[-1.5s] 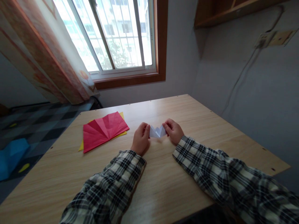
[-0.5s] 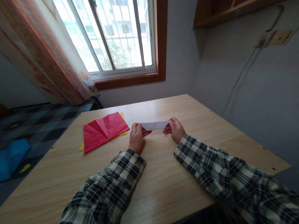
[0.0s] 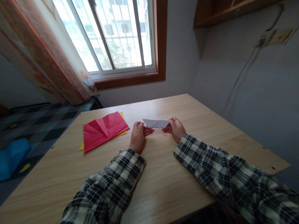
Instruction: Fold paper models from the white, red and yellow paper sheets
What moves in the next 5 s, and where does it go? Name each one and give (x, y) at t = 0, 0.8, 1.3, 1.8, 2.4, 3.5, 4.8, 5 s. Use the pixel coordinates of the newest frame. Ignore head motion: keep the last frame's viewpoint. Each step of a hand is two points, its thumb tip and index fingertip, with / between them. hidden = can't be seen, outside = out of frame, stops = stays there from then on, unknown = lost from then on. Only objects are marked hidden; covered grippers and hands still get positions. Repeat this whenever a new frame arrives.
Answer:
white folded paper boat: (156, 124) (151, 129) (151, 127) (153, 126) (156, 128) (154, 124) stops
left hand: (143, 122)/(144, 124) (154, 128)/(154, 126) (149, 124)/(150, 125) (155, 127)/(154, 135) (158, 129)/(155, 140) (152, 124)/(154, 134) (151, 127)/(150, 124) (150, 129)/(150, 123)
right hand: (167, 118)/(169, 121) (162, 122)/(163, 124) (159, 126)/(159, 131) (159, 127)/(161, 136) (157, 130)/(159, 137) (162, 123)/(162, 132) (159, 126)/(159, 126) (158, 127)/(158, 127)

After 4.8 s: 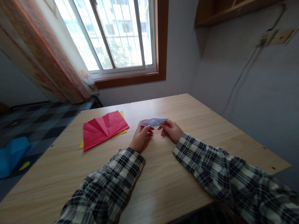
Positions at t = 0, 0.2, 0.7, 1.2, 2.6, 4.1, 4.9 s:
white folded paper boat: (154, 123) (153, 124) (153, 124) (152, 125) (150, 125) (155, 129) (156, 131)
left hand: (150, 126)/(150, 123) (150, 128)/(150, 122) (150, 127)/(149, 123) (152, 125)/(150, 123) (149, 127)/(139, 116) (150, 130)/(154, 130) (152, 132)/(156, 131)
right hand: (159, 125)/(159, 126) (158, 126)/(158, 127) (157, 128)/(155, 122) (157, 129)/(154, 123) (156, 130)/(154, 126) (159, 133)/(158, 130) (159, 135)/(157, 133)

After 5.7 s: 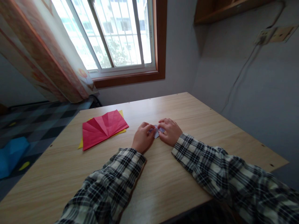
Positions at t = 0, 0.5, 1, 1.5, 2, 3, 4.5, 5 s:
white folded paper boat: (157, 131) (157, 133) (157, 132) (158, 132) (156, 132) (157, 127) (182, 107) (181, 112)
left hand: (155, 129)/(156, 130) (155, 130)/(157, 131) (155, 130)/(156, 131) (154, 129)/(156, 128) (151, 126)/(153, 128) (144, 122)/(146, 120) (145, 123)/(147, 121) (146, 124)/(147, 121)
right hand: (160, 132)/(157, 129) (160, 131)/(158, 131) (160, 131)/(158, 132) (165, 126)/(158, 124) (164, 127)/(161, 130) (168, 123)/(165, 122) (183, 111)/(181, 110) (184, 112)/(181, 109)

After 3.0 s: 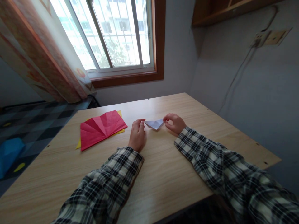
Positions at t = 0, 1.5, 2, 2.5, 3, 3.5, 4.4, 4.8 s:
white folded paper boat: (155, 124) (179, 107) (178, 111) (176, 113) (179, 115) stops
red paper sheet: (102, 128) (102, 128) (102, 128) (102, 128) (99, 129) (94, 131) (154, 122) (156, 122)
left hand: (142, 122)/(145, 120) (144, 123)/(145, 121) (144, 124)/(145, 121) (137, 124)/(138, 120) (125, 126)/(122, 122) (111, 120)/(110, 117) (162, 143)/(168, 134) (141, 123)/(137, 114)
right hand: (166, 123)/(163, 122) (181, 111)/(179, 110) (182, 112)/(179, 109) (182, 111)/(179, 106) (182, 111)/(179, 107) (182, 111)/(179, 106) (163, 123)/(161, 118) (164, 123)/(162, 115)

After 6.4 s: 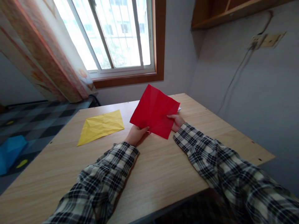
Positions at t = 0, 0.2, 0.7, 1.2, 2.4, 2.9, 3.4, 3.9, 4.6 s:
red paper sheet: (155, 112) (154, 112) (154, 113) (157, 117) (157, 120) (155, 122) (151, 119) stops
left hand: (151, 128)/(149, 123) (148, 125)/(148, 122) (144, 121)/(143, 117) (144, 120)/(146, 118) (146, 129)/(151, 124) (142, 130)/(147, 126) (139, 125)/(143, 123) (140, 122)/(140, 122) (140, 123)/(140, 125)
right hand: (165, 117)/(163, 111) (163, 117)/(162, 111) (161, 119)/(160, 114) (161, 118)/(160, 114) (174, 107)/(165, 109) (168, 112)/(169, 108) (165, 121)/(161, 118) (163, 120)/(165, 122) (165, 115)/(168, 121)

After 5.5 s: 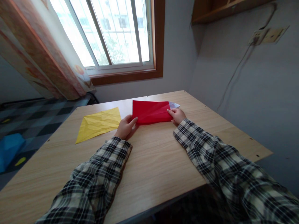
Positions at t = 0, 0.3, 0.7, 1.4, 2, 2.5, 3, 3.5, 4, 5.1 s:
red paper sheet: (151, 113) (152, 113) (150, 113) (150, 113) (150, 113) (151, 115) (151, 115) (150, 116) (152, 119) (154, 118)
left hand: (138, 118)/(138, 119) (135, 118)/(131, 113) (132, 117)/(135, 114) (137, 120)/(136, 115) (137, 119)/(137, 115) (139, 121)/(139, 117) (138, 118)/(138, 118) (144, 121)/(144, 121) (149, 124)/(148, 123) (147, 122)/(146, 123)
right hand: (166, 109)/(169, 116) (166, 110)/(168, 116) (166, 110)/(168, 106) (167, 114)/(164, 109) (168, 113)/(166, 109) (168, 113)/(166, 111) (168, 112)/(167, 111) (159, 121)/(155, 116) (154, 123)/(155, 124) (155, 121)/(155, 122)

